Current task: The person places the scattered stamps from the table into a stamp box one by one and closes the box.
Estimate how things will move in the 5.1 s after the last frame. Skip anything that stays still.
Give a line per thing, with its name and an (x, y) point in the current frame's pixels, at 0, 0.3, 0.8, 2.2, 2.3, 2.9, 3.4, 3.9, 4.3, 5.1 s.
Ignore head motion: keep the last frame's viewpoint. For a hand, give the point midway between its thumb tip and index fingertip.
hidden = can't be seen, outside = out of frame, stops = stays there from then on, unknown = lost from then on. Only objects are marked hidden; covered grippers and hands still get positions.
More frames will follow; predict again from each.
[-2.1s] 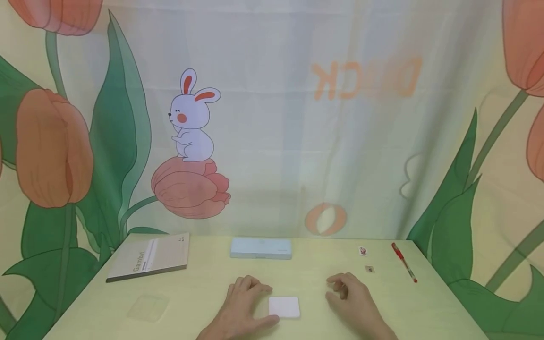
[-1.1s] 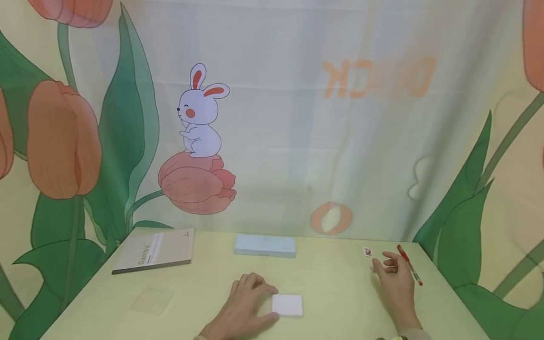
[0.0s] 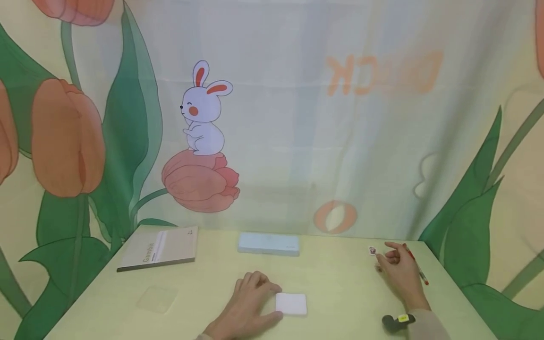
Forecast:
white stamp with red picture: (372, 250) (372, 250) (373, 250) (368, 249) (365, 250) (335, 254) (298, 286) (288, 299) stops
right hand: (372, 242) (367, 243) (365, 241) (363, 239) (359, 240) (331, 245) (297, 272) (287, 284) (286, 285) (283, 288)

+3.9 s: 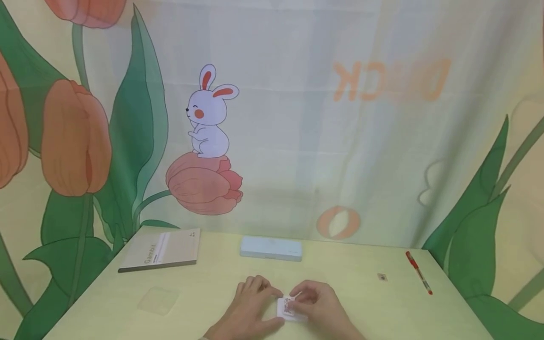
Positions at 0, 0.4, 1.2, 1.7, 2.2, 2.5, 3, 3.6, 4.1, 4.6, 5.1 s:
right hand: (288, 289) (287, 291) (284, 293) (283, 296) (285, 292) (293, 276) (331, 248) (373, 239) (374, 252) (374, 263) (372, 267)

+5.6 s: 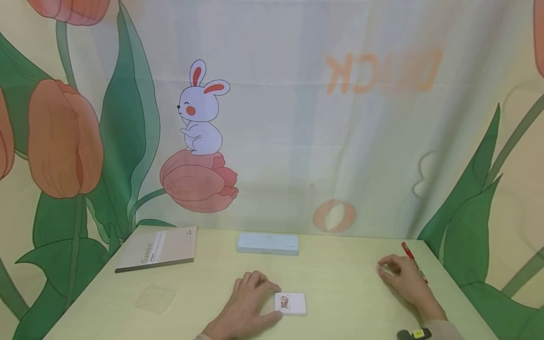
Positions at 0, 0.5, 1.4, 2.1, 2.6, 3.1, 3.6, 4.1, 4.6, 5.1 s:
small tan stamp: (378, 268) (374, 267) (353, 254) (317, 276) (301, 295) (297, 301) stops
right hand: (369, 259) (366, 257) (348, 245) (313, 266) (299, 281) (297, 287) (296, 289) (298, 280) (300, 289) (300, 296)

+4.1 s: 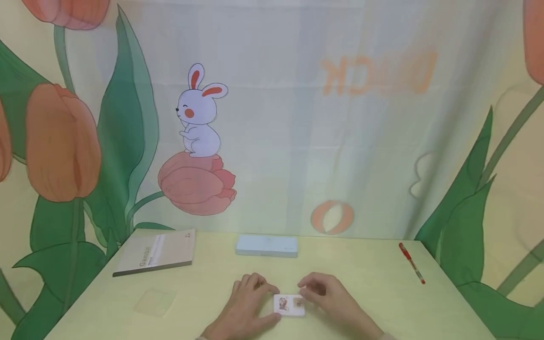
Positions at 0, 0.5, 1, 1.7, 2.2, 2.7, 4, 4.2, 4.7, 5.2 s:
clear plastic box lid: (155, 302) (155, 302) (155, 302) (155, 302) (155, 302) (155, 302) (187, 289) (208, 287) (262, 291) (286, 300)
left hand: (279, 292) (280, 293) (279, 293) (232, 261) (184, 274) (170, 290) (207, 277) (226, 277) (274, 281) (290, 290)
right hand: (297, 280) (299, 289) stops

